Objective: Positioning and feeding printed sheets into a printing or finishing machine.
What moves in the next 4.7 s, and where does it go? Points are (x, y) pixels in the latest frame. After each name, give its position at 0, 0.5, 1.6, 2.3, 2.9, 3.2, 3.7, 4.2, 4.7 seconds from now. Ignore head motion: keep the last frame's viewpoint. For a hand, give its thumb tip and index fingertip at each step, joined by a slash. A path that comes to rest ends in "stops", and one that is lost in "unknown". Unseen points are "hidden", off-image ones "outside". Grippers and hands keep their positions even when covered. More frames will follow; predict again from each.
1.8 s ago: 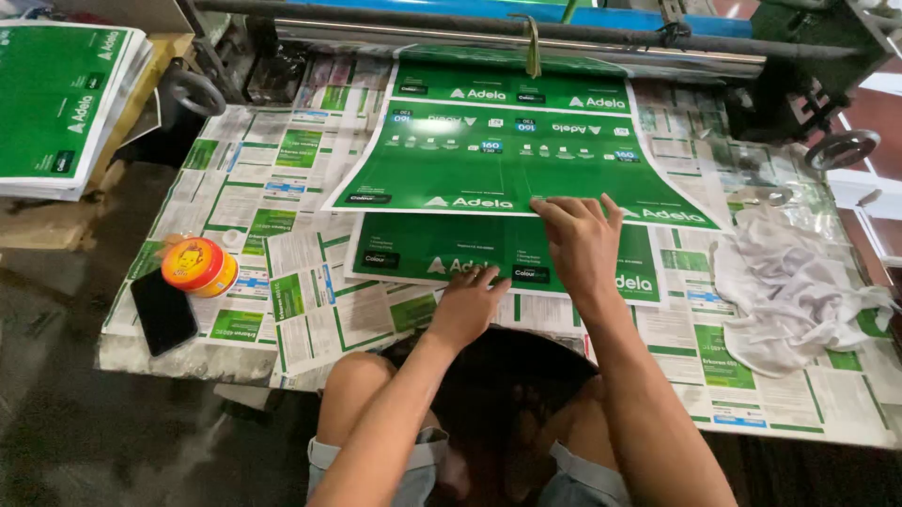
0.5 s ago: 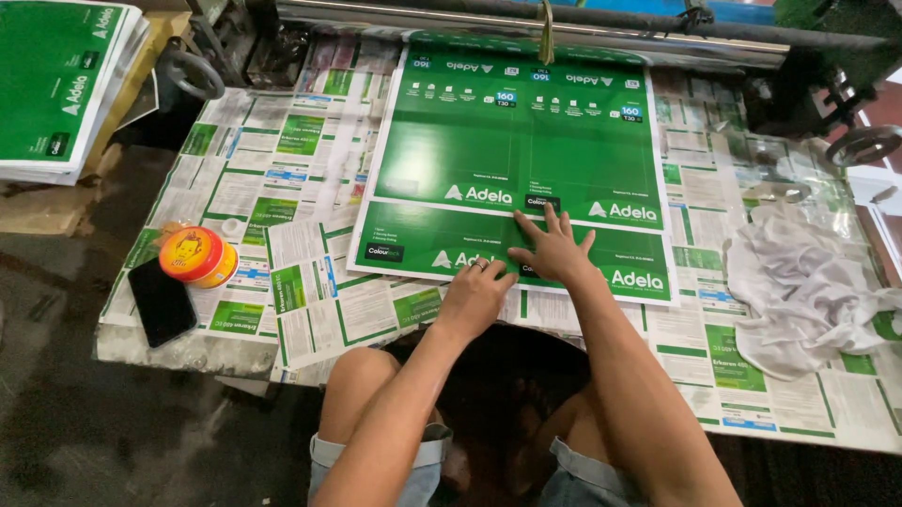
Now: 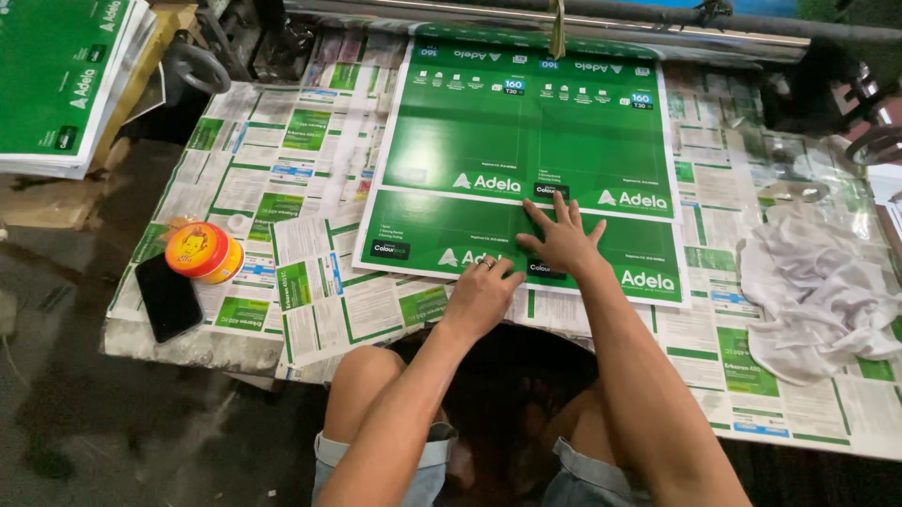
green Adela printed sheet: (533, 113) (533, 96) (538, 62) hidden hidden hidden hidden hidden hidden
green Adela printed sheet: (519, 239) (519, 239) (530, 159) (527, 149) (531, 126) (531, 121) (528, 105) (536, 81) (536, 81)
green Adela printed sheet: hidden hidden (515, 256) (515, 256) (515, 256) (515, 256) (515, 256) (524, 204) (545, 178)
left hand: (506, 290)/(521, 279) (505, 289)/(516, 280) (515, 307)/(523, 284) (512, 300)/(519, 288) (510, 294)/(520, 286) (511, 294)/(520, 287) (503, 289)/(510, 281) (498, 279)/(505, 270) (523, 311)/(531, 287)
right hand: (518, 239)/(527, 202) (519, 219)/(528, 187) (572, 229)/(557, 210) (529, 278)/(531, 242) (522, 241)/(529, 210) (524, 233)/(530, 203) (522, 217)/(533, 187) (516, 273)/(528, 233) (566, 238)/(551, 217)

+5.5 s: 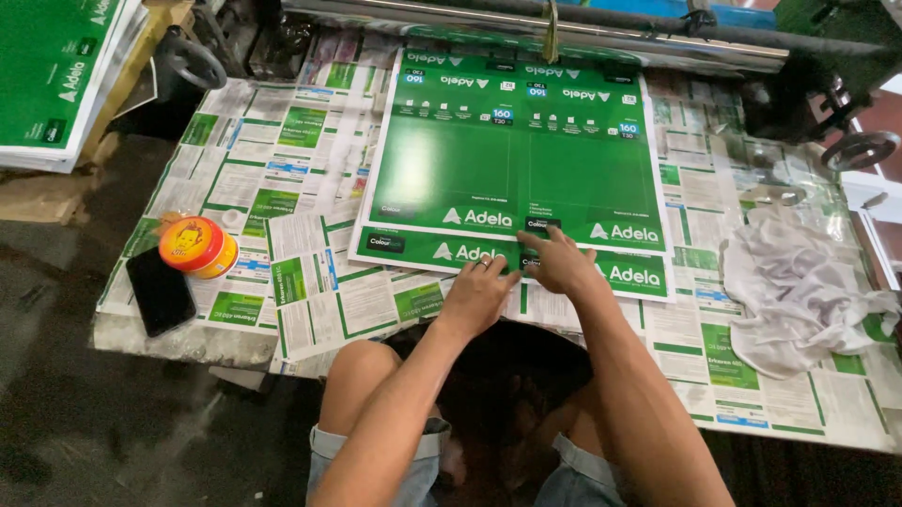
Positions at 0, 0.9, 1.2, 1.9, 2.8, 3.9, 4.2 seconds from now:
green Adela printed sheet: (519, 138) (522, 125) (524, 126) (519, 108) (520, 78) hidden hidden
green Adela printed sheet: (507, 259) (507, 259) (507, 259) (507, 259) (515, 180) (522, 147) (522, 131)
left hand: (505, 291)/(516, 275) (505, 292)/(516, 275) (506, 293)/(518, 277) (499, 287)/(515, 272) (496, 268)/(512, 248) (511, 294)/(522, 281) (510, 294)/(517, 285)
right hand: (527, 270)/(521, 233) (527, 250)/(519, 213) (526, 250)/(519, 213) (510, 216)/(517, 187) (530, 271)/(519, 240) (524, 280)/(523, 242) (525, 272)/(524, 227)

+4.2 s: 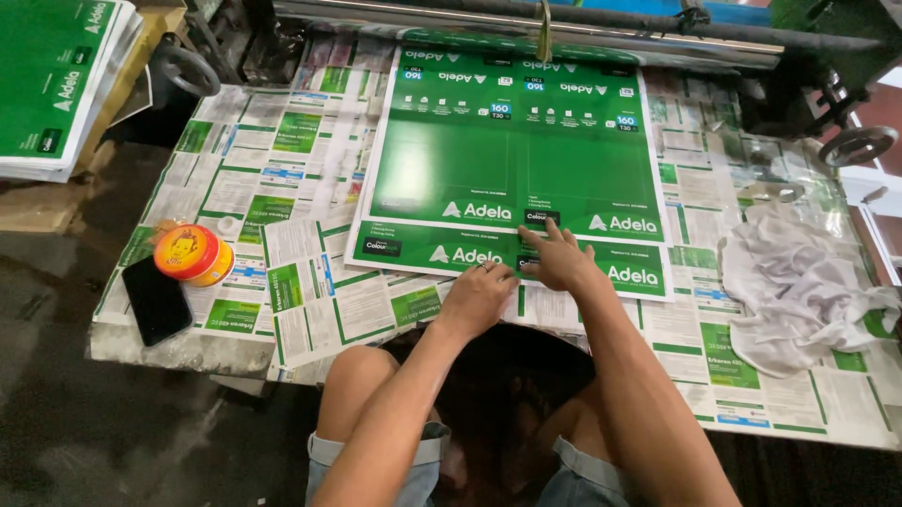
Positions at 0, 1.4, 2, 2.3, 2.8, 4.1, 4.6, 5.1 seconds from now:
green Adela printed sheet: (516, 132) (518, 107) (521, 77) (521, 77) (521, 77) hidden hidden hidden
green Adela printed sheet: (505, 253) (505, 253) (505, 253) (505, 253) (573, 232) (524, 210) (518, 188) (530, 167)
left hand: (507, 295)/(514, 286) (506, 292)/(515, 285) (490, 281)/(508, 271) (487, 277)/(507, 264) (541, 326)/(549, 319) (520, 318)/(525, 308) (499, 308)/(511, 295) (502, 310)/(517, 294)
right hand: (522, 273)/(520, 228) (510, 224)/(521, 198) (510, 244)/(523, 209) (512, 264)/(516, 232) (567, 339)/(562, 303) (541, 286)/(544, 281) (548, 279)/(534, 262) (525, 292)/(527, 254)

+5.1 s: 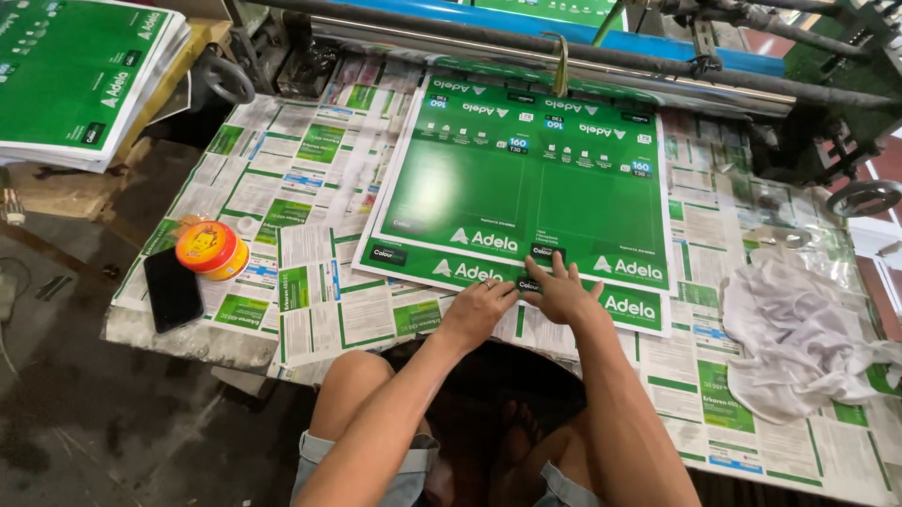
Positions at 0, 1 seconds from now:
green Adela printed sheet: (533, 169) (544, 108)
right hand: (523, 296)/(527, 260) (528, 242)/(542, 214)

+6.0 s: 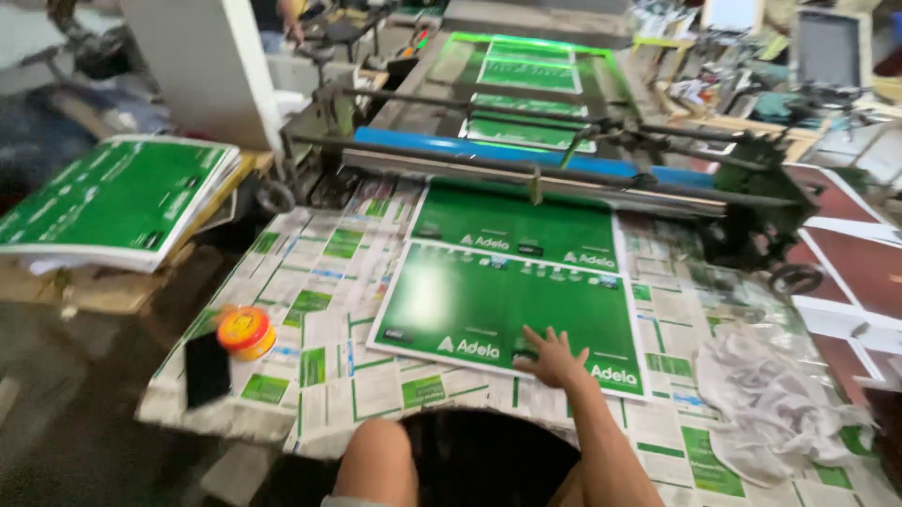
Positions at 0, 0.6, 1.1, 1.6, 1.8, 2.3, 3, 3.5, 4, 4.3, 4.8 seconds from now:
green Adela printed sheet: (507, 307) (507, 307) (521, 260) (525, 256) (526, 253) (528, 238) (531, 228) (535, 209) (535, 209) (535, 209) hidden
green Adela printed sheet: hidden hidden (516, 319) (516, 319) (516, 319) (516, 319) (516, 319) (516, 319) (527, 280) (534, 262) (535, 241)
left hand: (262, 439)/(284, 415) (522, 374)/(526, 347) (524, 368)/(522, 358) (514, 390)/(514, 362) (514, 389)/(512, 366) (512, 385)/(509, 367) (511, 377)/(510, 362) (495, 356)/(504, 338) (475, 346)/(488, 343) (487, 333)/(503, 323) (493, 372)/(507, 343)
right hand: (510, 366)/(522, 327) (535, 367)/(529, 309) (547, 334)/(538, 329) (537, 355)/(533, 320) (527, 362)/(531, 329) (525, 335)/(530, 309) (525, 318)/(532, 295) (522, 328)/(533, 302) (519, 367)/(527, 321) (534, 343)/(527, 323) (547, 311)/(540, 296)

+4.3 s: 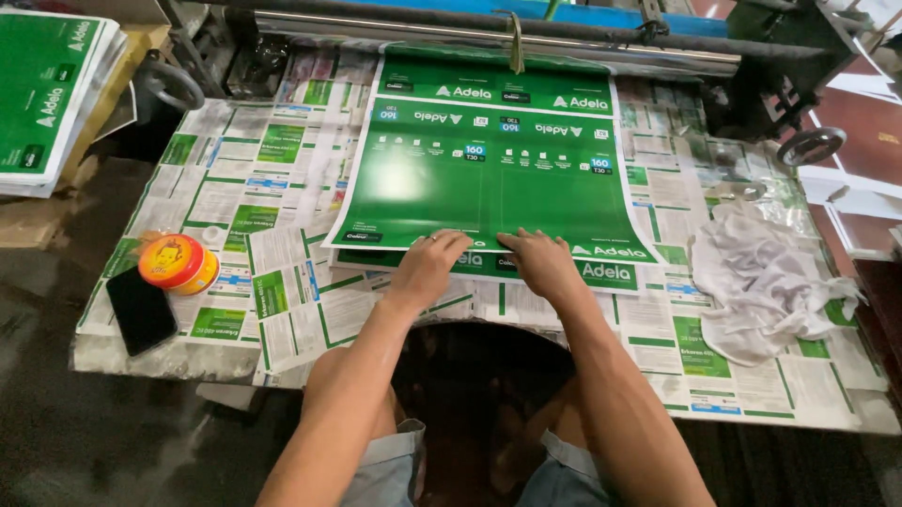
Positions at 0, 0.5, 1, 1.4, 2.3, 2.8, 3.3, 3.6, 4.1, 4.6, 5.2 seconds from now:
green Adela printed sheet: (490, 176) (490, 144) (495, 147) (491, 133) (489, 126) (492, 90) (492, 90) (492, 90) hidden hidden hidden
green Adela printed sheet: (485, 268) (485, 268) (485, 268) (485, 268) (485, 268) (485, 268) (490, 172) (491, 164) (489, 160) (495, 138) (494, 129)
left hand: (452, 258)/(470, 244) (466, 296)/(480, 262) (467, 294)/(480, 265) (465, 294)/(479, 265) (462, 290)/(475, 263) (453, 271)/(468, 260) (461, 248)/(469, 233) (460, 282)/(467, 273) stops
right hand: (509, 260)/(500, 238) (522, 223)/(513, 206) (496, 277)/(506, 239) (496, 259)/(505, 226) (495, 232)/(505, 202) (488, 260)/(497, 221) (520, 229)/(513, 222) (522, 242)/(511, 224) (504, 293)/(504, 251) (502, 273)/(505, 232) (500, 253)/(508, 215)

